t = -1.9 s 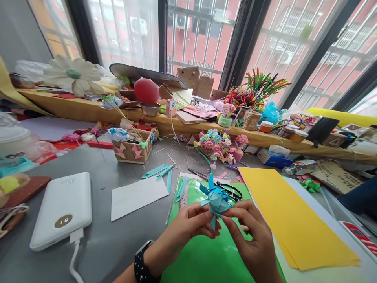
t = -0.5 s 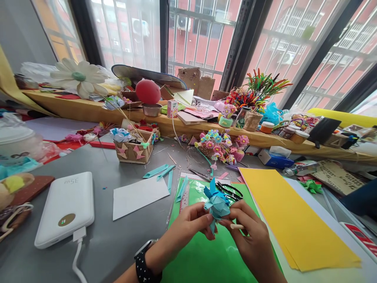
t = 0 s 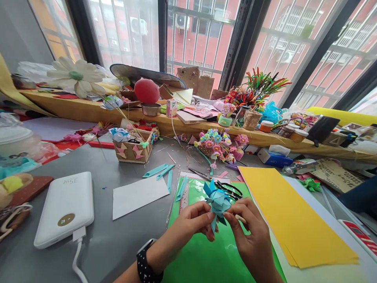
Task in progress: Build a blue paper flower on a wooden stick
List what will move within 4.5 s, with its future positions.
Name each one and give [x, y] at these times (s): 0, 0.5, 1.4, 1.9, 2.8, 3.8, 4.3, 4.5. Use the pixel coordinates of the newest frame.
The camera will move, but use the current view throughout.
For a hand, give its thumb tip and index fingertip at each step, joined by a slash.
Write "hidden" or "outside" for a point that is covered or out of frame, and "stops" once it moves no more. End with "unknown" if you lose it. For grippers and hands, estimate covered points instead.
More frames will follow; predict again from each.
blue paper flower: [218, 202] [218, 202] [211, 210] [210, 209] [214, 215] [216, 211] [216, 218] [216, 220]
wooden stick: [240, 219] [243, 221] [240, 236] [236, 228] [250, 234] [243, 230] [244, 235] [246, 237]
left hand: [217, 213]/[214, 219] [219, 215]/[218, 221] [220, 232]/[213, 200] [216, 228]/[212, 205] [212, 236]/[213, 190] [212, 233]/[215, 196] [214, 236]/[218, 204] [214, 237]/[218, 206]
right hand: [230, 213]/[227, 220] [228, 212]/[227, 221] [221, 223]/[221, 228] [221, 218]/[219, 225] [220, 230]/[226, 213] [217, 231]/[221, 197] [220, 233]/[219, 207] [219, 234]/[220, 209]

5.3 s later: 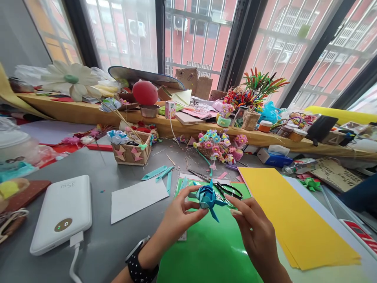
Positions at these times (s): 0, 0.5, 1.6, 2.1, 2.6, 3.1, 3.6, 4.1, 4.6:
blue paper flower: [207, 197] [208, 201] [213, 201] [211, 207] [211, 207] [210, 206] [209, 204] [210, 201] [212, 201]
wooden stick: [244, 215] [248, 230] [255, 229] [247, 227] [247, 227] [247, 228] [243, 228] [246, 227] [240, 224]
left hand: [209, 210]/[204, 190] [209, 215]/[205, 193] [208, 216]/[212, 214] [207, 221]/[210, 222] [208, 222]/[210, 223] [208, 218]/[210, 223] [209, 221]/[214, 224] [208, 216]/[214, 214] [219, 226]/[203, 184]
right hand: [236, 212]/[226, 196] [220, 219]/[216, 218] [220, 219]/[216, 219] [217, 224]/[211, 224] [217, 222]/[212, 225] [216, 222]/[213, 224] [215, 220]/[217, 225] [220, 217]/[215, 219] [220, 218]/[218, 222]

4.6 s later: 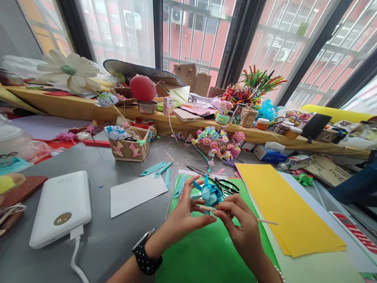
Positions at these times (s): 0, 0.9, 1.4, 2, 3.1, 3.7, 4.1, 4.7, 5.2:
blue paper flower: [210, 194] [211, 198] [211, 198] [211, 198] [211, 202] [212, 208] [210, 208] [213, 210] [218, 210]
wooden stick: [237, 215] [238, 217] [238, 216] [240, 219] [238, 226] [236, 233] [250, 217] [239, 220] [248, 235]
left hand: [216, 217]/[202, 179] [217, 217]/[211, 189] [219, 217]/[212, 191] [219, 218]/[212, 193] [218, 221]/[215, 191] [214, 229]/[215, 198] [208, 223]/[217, 202] [211, 212]/[219, 207] [217, 230]/[217, 196]
right hand: [217, 210]/[216, 214] [215, 213]/[215, 216] [218, 213]/[215, 215] [217, 213]/[215, 215] [220, 215]/[217, 216] [224, 218]/[220, 220] [231, 210]/[228, 204] [216, 221]/[218, 200] [227, 217]/[227, 204]

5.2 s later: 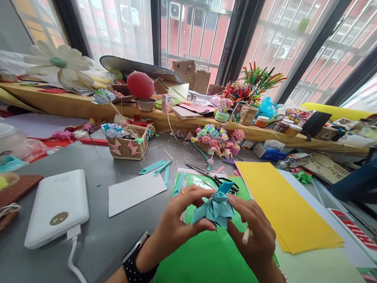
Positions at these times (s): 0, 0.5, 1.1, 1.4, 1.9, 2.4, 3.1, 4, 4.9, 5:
blue paper flower: [217, 208] [217, 212] [218, 204] [220, 204] [216, 205] [217, 207] [216, 206] [210, 210] [206, 228] [206, 227]
wooden stick: [247, 233] [247, 238] [257, 228] [257, 231] [250, 228] [244, 225] [245, 228] [244, 230] [245, 236] [244, 236]
left hand: [217, 229]/[216, 195] [218, 232]/[218, 200] [208, 217]/[219, 205] [205, 215]/[220, 209] [212, 220]/[215, 197] [213, 221]/[218, 200] [213, 205]/[214, 196] [204, 190]/[208, 198] [209, 202]/[202, 200] [209, 204]/[203, 199]
right hand: [227, 216]/[227, 202] [225, 218]/[226, 204] [233, 224]/[241, 200] [232, 221]/[238, 204] [228, 218]/[227, 203] [222, 217]/[223, 207] [225, 222]/[224, 201] [226, 208]/[218, 203] [222, 215]/[215, 217] [221, 215]/[214, 217]

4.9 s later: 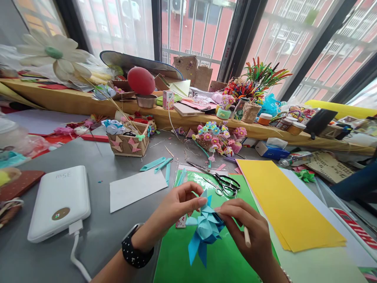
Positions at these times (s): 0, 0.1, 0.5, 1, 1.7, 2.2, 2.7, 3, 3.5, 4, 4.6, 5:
blue paper flower: [207, 226] [207, 225] [202, 223] [201, 221] [206, 226] [223, 199] [216, 197] [215, 196] [210, 197] [212, 200] [212, 202] [210, 199]
wooden stick: [246, 234] [245, 234] [239, 226] [238, 232] [237, 235] [253, 224] [245, 219] [245, 218] [241, 218] [241, 222] [241, 225] [239, 220]
left hand: [210, 200]/[203, 198] [210, 202]/[204, 197] [210, 200]/[203, 202] [209, 199]/[202, 200] [207, 198]/[205, 202] [198, 191]/[205, 179] [209, 207]/[213, 184] [211, 209]/[213, 181] [209, 209]/[210, 183] [211, 213]/[214, 184] [212, 215]/[216, 189] [212, 215]/[212, 186]
right hand: [223, 213]/[216, 215] [222, 213]/[215, 215] [217, 216]/[211, 217] [217, 219]/[212, 219] [214, 238]/[211, 207] [226, 211]/[230, 193] [225, 208]/[225, 189] [222, 208]/[223, 187] [219, 210]/[219, 191] stops

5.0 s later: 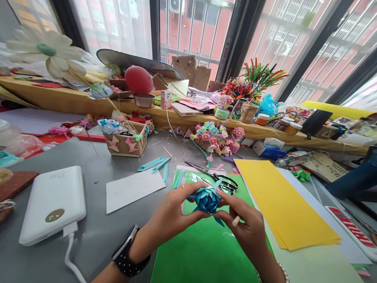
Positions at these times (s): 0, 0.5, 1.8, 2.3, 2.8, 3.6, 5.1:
blue paper flower: [208, 200] [206, 201] [209, 191] [209, 193] [210, 197] [212, 203] [210, 244]
wooden stick: [237, 220] [254, 220] [243, 220] [243, 223] [242, 226] [240, 222] [232, 232]
left hand: [209, 215]/[210, 187] [204, 210]/[210, 199] [207, 208]/[213, 206] [207, 208]/[216, 209] [207, 206]/[213, 213] [206, 208]/[211, 214] [213, 231]/[210, 227]
right hand: [218, 211]/[215, 191] [236, 204]/[230, 190] [220, 208]/[219, 206] [220, 208]/[217, 208] [218, 214]/[216, 214] [216, 218]/[214, 212] [214, 229]/[217, 227]

